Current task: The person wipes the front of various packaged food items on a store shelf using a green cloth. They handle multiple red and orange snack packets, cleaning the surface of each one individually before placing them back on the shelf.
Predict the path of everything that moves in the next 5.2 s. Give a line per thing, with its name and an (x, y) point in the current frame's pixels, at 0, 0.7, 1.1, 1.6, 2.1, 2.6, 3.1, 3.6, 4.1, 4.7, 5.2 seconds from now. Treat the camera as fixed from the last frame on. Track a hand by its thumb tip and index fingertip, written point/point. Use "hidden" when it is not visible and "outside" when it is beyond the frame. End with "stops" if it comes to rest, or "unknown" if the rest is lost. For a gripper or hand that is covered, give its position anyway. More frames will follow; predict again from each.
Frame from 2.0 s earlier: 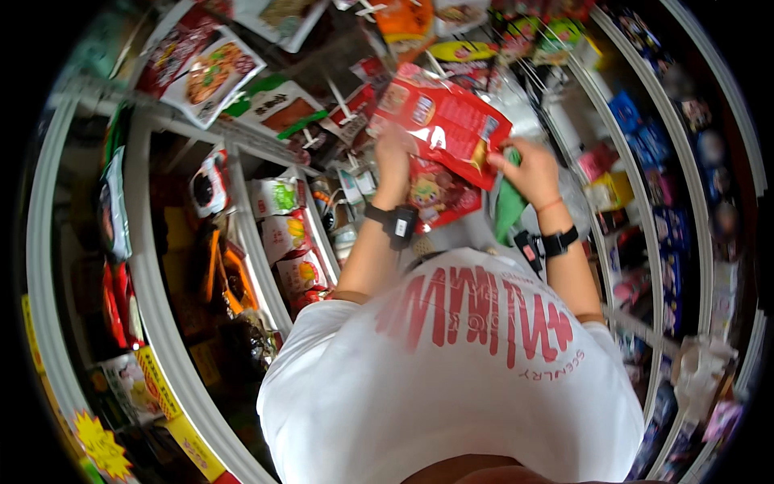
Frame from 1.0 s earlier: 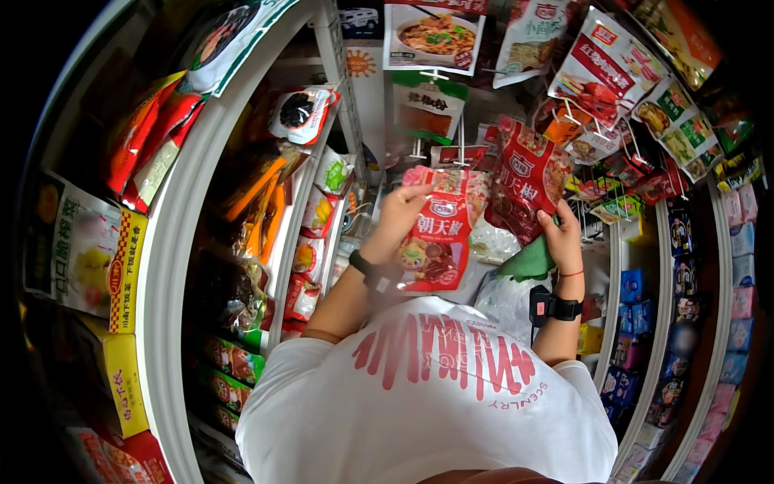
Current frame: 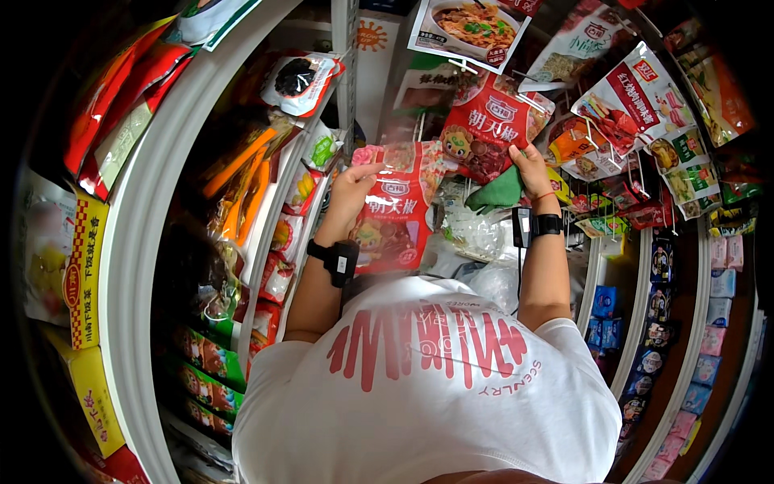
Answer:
green cloth: (497, 191) (499, 174) (499, 168) (496, 160) (486, 155) (477, 173) (485, 154) (470, 244) (480, 269) (475, 270) (483, 278)
red dried chili packet: (492, 126) (496, 119) (494, 117) (493, 113) (495, 107) (492, 107) (480, 98) (494, 98) stops
red dried chili packet: (393, 209) (396, 201) (394, 198) (391, 199) (390, 198) (401, 202) (385, 208) (414, 205) (444, 224) (448, 227) (444, 201)
left hand: (374, 174)/(382, 166) (376, 169)/(385, 161) (374, 167)/(383, 159) (372, 168)/(381, 159) (372, 167)/(381, 158) (382, 171)/(391, 163) (364, 176)/(372, 167) (394, 167)/(404, 160) (431, 177)/(440, 173) (439, 181)/(425, 160) (435, 150)/(434, 145)
right hand: (511, 147)/(507, 138) (515, 135)/(512, 132) (512, 133)/(511, 131) (512, 121)/(516, 121) (508, 124)/(523, 122) (499, 140)/(505, 109) (504, 114)/(513, 82) (475, 189)/(471, 176) (487, 226)/(493, 204) (491, 220)/(489, 210) (511, 230)/(502, 232)

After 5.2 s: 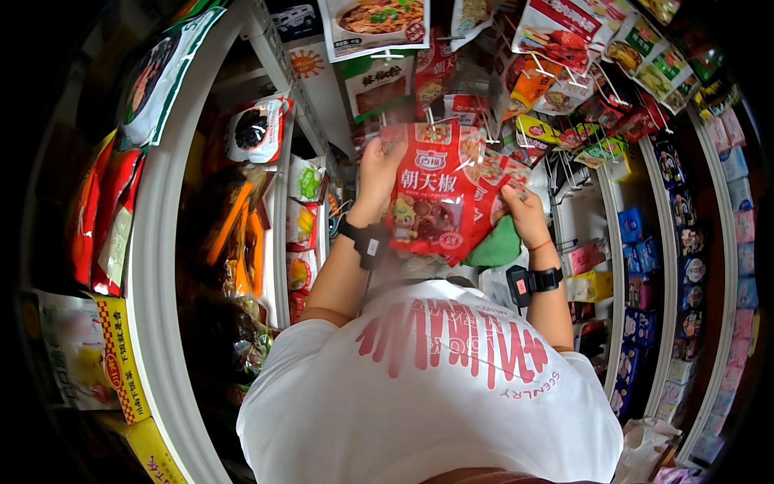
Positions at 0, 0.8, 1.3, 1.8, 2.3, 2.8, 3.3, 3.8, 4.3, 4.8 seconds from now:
green cloth: (497, 246) (538, 249) (537, 245) (536, 243) (535, 232) (529, 242) (524, 241) (504, 226) (499, 235) (521, 243)
red dried chili packet: (427, 188) (449, 96) (448, 83) (455, 87) (455, 70) (448, 56) stops
red dried chili packet: (487, 196) (515, 199) (510, 196) (508, 195) (508, 185) (502, 194) (497, 190) (481, 178) (459, 179) (445, 138)
left hand: (402, 143)/(400, 139) (414, 67)/(413, 66) (417, 57)/(415, 55) (426, 78)/(407, 70) (444, 102)/(446, 75) (436, 77)/(442, 56) (445, 97)/(447, 75) (478, 149)/(461, 127) (448, 131)/(450, 128) (418, 109)/(421, 104)
right hand: (505, 190)/(498, 194) (562, 198)/(554, 200) (558, 193)/(548, 194) (554, 191)/(545, 193) (552, 183)/(542, 186) (546, 194)/(536, 193) (542, 191)/(531, 190) (522, 174)/(516, 179) (506, 186)/(503, 171) (544, 195)/(538, 192)

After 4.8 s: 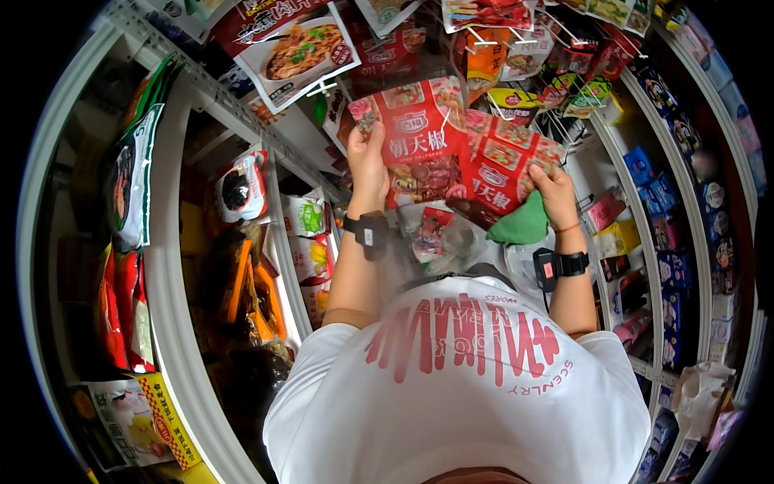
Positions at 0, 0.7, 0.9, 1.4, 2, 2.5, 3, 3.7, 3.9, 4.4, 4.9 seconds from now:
green cloth: (522, 223) (533, 218) (531, 214) (527, 214) (535, 214) (530, 184) (528, 183) (473, 155) (469, 158) (498, 175) (497, 174)
red dried chili packet: (415, 142) (395, 91) (399, 82) (401, 67) (388, 48) (386, 59) stops
red dried chili packet: (498, 173) (509, 169) (507, 164) (503, 168) (509, 165) (493, 141) (485, 145) (439, 109) (436, 110) (454, 134) (455, 142)
white and green fennel seed packet: (387, 12) (387, 12) (387, 12) (387, 12) (387, 12) (387, 12) outside outside outside (400, 6) (400, 6)
left hand: (377, 123)/(379, 117) (364, 83)/(359, 84) (375, 87)/(344, 92) (423, 90)/(398, 57) (412, 85)/(394, 54) (425, 29)/(377, 10) (362, 5)/(331, 2) (370, 3)/(354, 5) (384, 9)/(343, 9) (422, 60)/(395, 31) (431, 127)/(400, 116)
right hand: (532, 166)/(526, 165) (552, 162)/(547, 164) (548, 158)/(543, 160) (546, 159)/(540, 161) (549, 162)/(543, 161) (531, 130)/(525, 128) (520, 127)/(512, 127) (461, 96)/(466, 102) (455, 98)/(454, 105) (486, 114)/(479, 116) (493, 110)/(486, 118)

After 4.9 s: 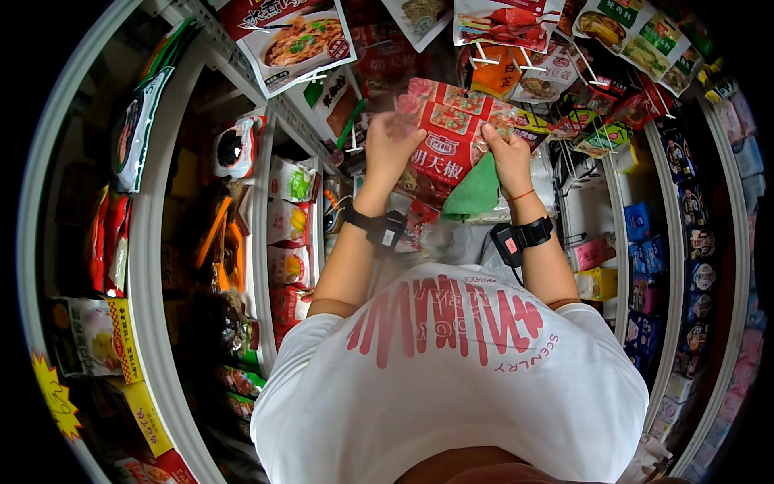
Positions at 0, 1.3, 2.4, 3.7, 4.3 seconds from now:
green cloth: (474, 191) (508, 195) (509, 200) (513, 205) (507, 208)
red dried chili packet: (440, 150) (400, 89) (398, 104) (400, 85) (403, 86)
left hand: (420, 130)/(395, 113) (360, 72)/(363, 73) (362, 80)/(364, 81) (364, 64)/(368, 70) (396, 97)/(371, 85)
right hand: (487, 127)/(480, 133) (530, 141)/(522, 135) (531, 146)/(524, 142) (538, 148)/(530, 146) (529, 153)/(525, 148)

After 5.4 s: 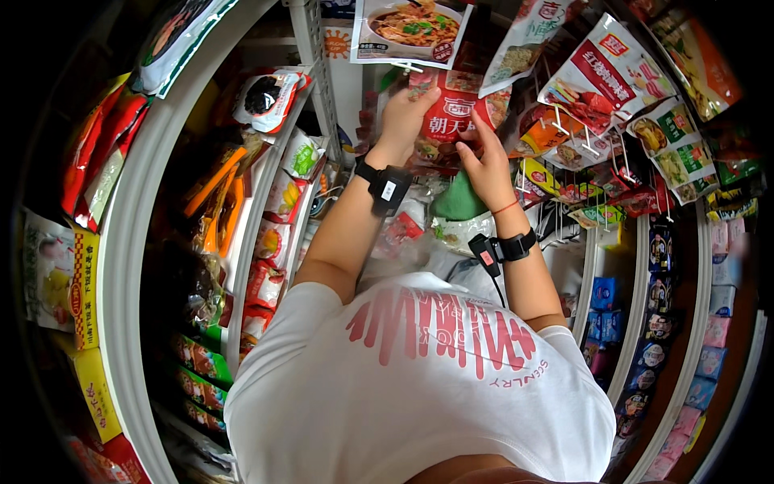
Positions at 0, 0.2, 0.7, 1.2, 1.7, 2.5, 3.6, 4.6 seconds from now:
green cloth: (460, 200) (458, 178) (455, 162) (455, 156) (462, 202) (460, 205) (541, 200) (514, 242)
red dried chili packet: (452, 122) (447, 115) (448, 106) stops
left hand: (435, 90)/(438, 89) (436, 84)/(442, 84) (446, 81)/(449, 84) (450, 87)/(440, 83) (440, 148)/(419, 115) (456, 210)/(454, 198) (478, 187)/(478, 178) (508, 228)/(516, 205)
right hand: (464, 145)/(475, 113) (460, 129)/(479, 100) (463, 110)/(483, 78) (463, 108)/(482, 80) (472, 155)/(490, 129) (476, 184)/(488, 161) (543, 208)/(552, 197) (523, 247)/(519, 225)

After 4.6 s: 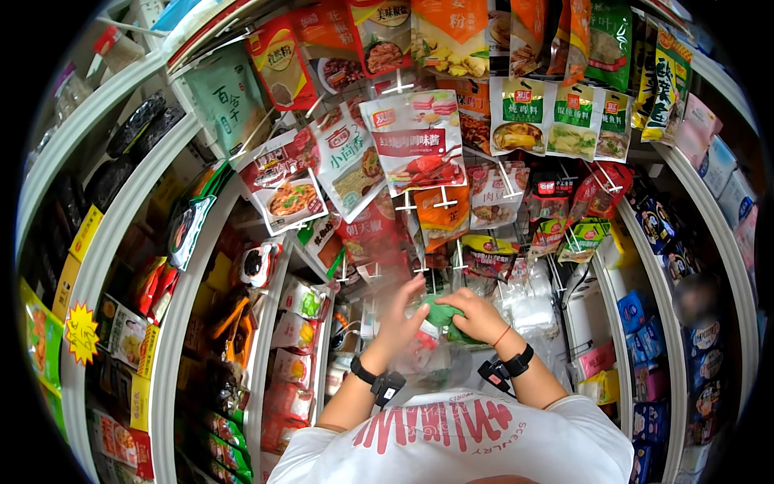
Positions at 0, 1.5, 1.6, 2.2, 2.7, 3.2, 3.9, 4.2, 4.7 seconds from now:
green cloth: (443, 315) (492, 260) (492, 262) (490, 262) (485, 256) (481, 185) (423, 239) (455, 241) hidden
red and yellow pepper salt packet: (382, 34) (379, 25) (374, 27) (372, 29) (345, 34) (405, 181) (376, 193) (401, 204) (434, 222)
left hand: (424, 305)/(422, 284) (347, 64)/(359, 60) (350, 64)/(346, 59) (334, 52)/(335, 54) (295, 77)/(299, 75) (349, 212)/(350, 208) (338, 230)/(339, 227) (354, 232)/(358, 229) (403, 250)/(385, 226)
right hand: (456, 316)/(440, 299) (505, 260)/(496, 230) (506, 262)/(496, 231) (503, 261)/(494, 231) (497, 254)/(488, 225) (484, 206)/(503, 180) (446, 237)/(436, 229) (464, 219)/(460, 202) (437, 244)/(437, 229)

